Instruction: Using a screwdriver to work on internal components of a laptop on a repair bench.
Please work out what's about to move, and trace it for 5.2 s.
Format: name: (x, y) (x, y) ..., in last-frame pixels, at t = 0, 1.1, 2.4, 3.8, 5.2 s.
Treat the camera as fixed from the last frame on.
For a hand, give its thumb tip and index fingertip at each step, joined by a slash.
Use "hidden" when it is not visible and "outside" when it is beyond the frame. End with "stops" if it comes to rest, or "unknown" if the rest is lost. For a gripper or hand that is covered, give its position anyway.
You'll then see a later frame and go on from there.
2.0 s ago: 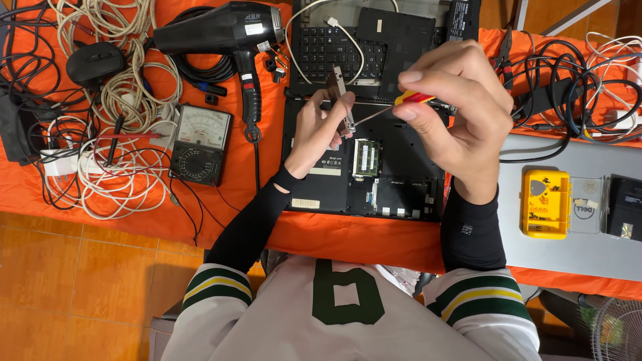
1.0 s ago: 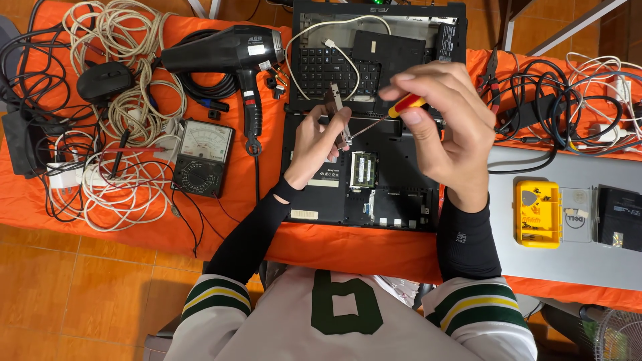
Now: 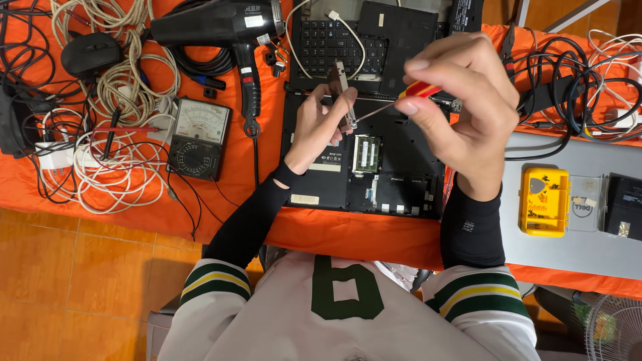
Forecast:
yellow and red screwdriver: (402, 97) (403, 97) (491, 54) (356, 102) (359, 94)
laptop drive in metal caddy: (343, 96) (344, 96) (339, 92) (324, 72) (345, 109)
left hand: (351, 94)/(344, 100) (353, 91)/(346, 98) (345, 90)/(340, 78) (301, 76)/(307, 42) (350, 108)/(341, 62)
right hand: (392, 100)/(414, 63) (402, 95)/(411, 72) (468, 65)/(504, 10) (346, 109)/(341, 66) (355, 148)/(336, 61)

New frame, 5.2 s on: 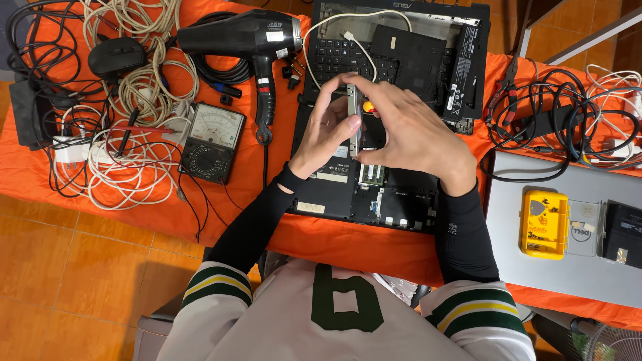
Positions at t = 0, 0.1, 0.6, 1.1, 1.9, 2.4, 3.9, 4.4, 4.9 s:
yellow and red screwdriver: (368, 106) (368, 106) (378, 103) (443, 73) (598, 238) outside outside stops
laptop drive in metal caddy: (353, 120) (352, 120) (356, 120) (361, 128) (371, 136) (381, 134) stops
left hand: (358, 119)/(351, 74) (358, 119)/(350, 76) (362, 122)/(352, 81) (367, 132)/(360, 94) (378, 137)/(377, 104) (387, 135)/(383, 104) stops
right hand: (362, 158)/(347, 74) (362, 161)/(349, 70) (362, 166)/(368, 60) (431, 92)/(439, 57) outside outside outside outside outside

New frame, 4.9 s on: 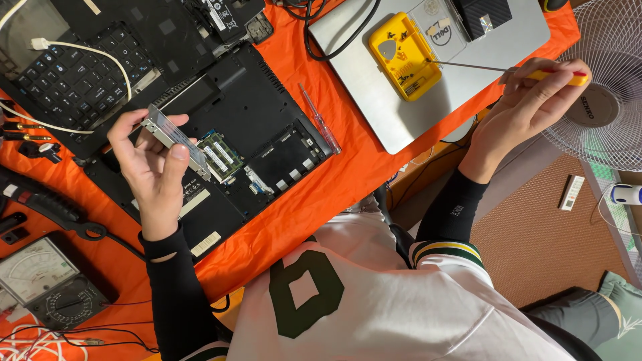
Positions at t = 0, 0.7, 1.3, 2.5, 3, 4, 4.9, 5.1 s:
yellow and red screwdriver: (514, 71) (513, 73) (505, 72) (499, 73) (500, 72) outside outside outside
laptop drive in metal caddy: (178, 142) (176, 142) (179, 141) (177, 140) (177, 140) (158, 146) (145, 133) (138, 131)
left hand: (185, 145)/(146, 119) (185, 145)/(145, 119) (187, 144)/(147, 119) (187, 142)/(147, 116) (186, 141)/(147, 116) (158, 147)/(118, 113) (147, 138)/(108, 104) (134, 129)/(97, 100)
right hand: (564, 77)/(549, 77) (556, 79)/(547, 72) (534, 73)/(525, 71) (524, 75)/(517, 75) (525, 73)/(517, 72) outside outside outside

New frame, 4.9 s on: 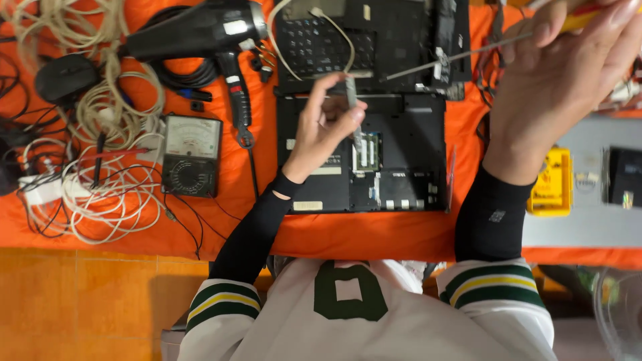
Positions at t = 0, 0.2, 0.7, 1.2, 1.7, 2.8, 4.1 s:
yellow and red screwdriver: (527, 35) (541, 56) outside outside outside outside outside
laptop drive in metal caddy: (354, 110) (347, 105) (366, 93) stops
left hand: (357, 114)/(349, 78) (351, 103)/(341, 71) (373, 88)/(361, 62) stops
right hand: (562, 21)/(546, 29) (591, 43)/(576, 51) outside outside outside outside outside

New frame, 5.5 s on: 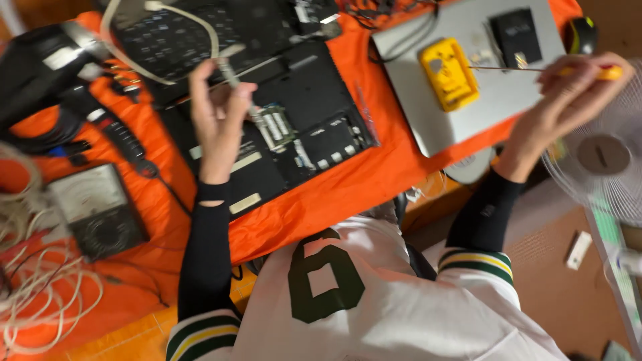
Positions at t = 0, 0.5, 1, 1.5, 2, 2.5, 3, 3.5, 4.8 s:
yellow and red screwdriver: (552, 70) outside outside outside outside outside outside outside outside
left hand: (245, 89)/(224, 61) (242, 92)/(221, 61) (239, 82)/(215, 55) (239, 80)/(216, 58) (239, 83)/(214, 58) (233, 84)/(211, 58) (246, 93)/(220, 67) (249, 94)/(225, 70) (249, 95)/(227, 70)
right hand: (592, 66)/(578, 67) outside outside (397, 12)/(386, 18) (399, 39)/(389, 43) outside outside outside outside

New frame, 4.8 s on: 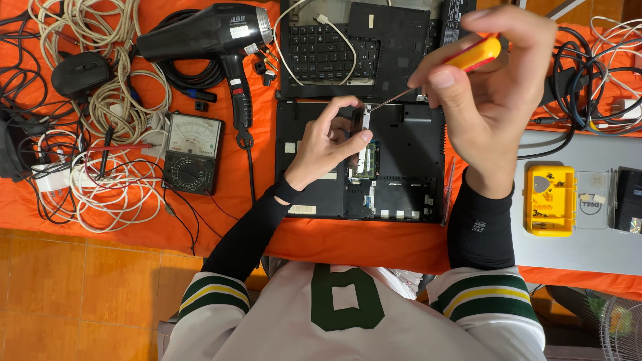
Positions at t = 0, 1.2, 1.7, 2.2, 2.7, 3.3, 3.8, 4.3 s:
yellow and red screwdriver: (446, 70) (427, 70) stops
right hand: (438, 63)/(468, 41) (437, 60)/(440, 23) (429, 62)/(438, 31) (425, 58)/(437, 28) (425, 63)/(437, 26) (423, 67)/(437, 28) (437, 53)/(442, 13) (433, 53)/(443, 17)

